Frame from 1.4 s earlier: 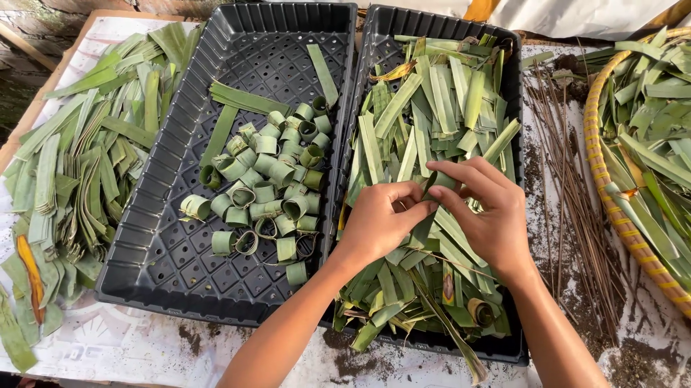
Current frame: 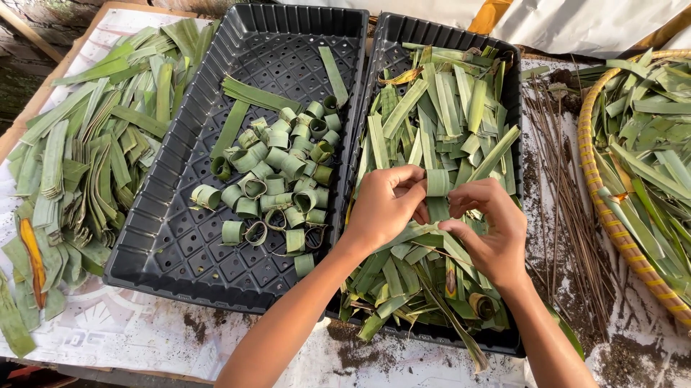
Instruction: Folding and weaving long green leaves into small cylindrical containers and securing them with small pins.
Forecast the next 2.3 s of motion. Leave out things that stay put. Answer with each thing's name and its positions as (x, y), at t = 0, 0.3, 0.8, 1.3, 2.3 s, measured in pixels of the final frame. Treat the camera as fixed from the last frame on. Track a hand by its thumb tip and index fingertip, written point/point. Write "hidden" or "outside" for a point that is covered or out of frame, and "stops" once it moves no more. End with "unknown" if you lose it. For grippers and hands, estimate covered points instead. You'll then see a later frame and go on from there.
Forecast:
green leaf strip: (437, 184) (442, 186) (442, 188) (457, 179) (437, 172)
left hand: (429, 182)/(437, 192) (432, 187)/(442, 201) (432, 189)/(440, 200) (449, 187)/(449, 185) (432, 173)/(432, 172)
right hand: (439, 218)/(453, 190) (449, 195)/(454, 194) (445, 182)/(448, 196) (463, 177)/(463, 189) (435, 240)/(442, 249)

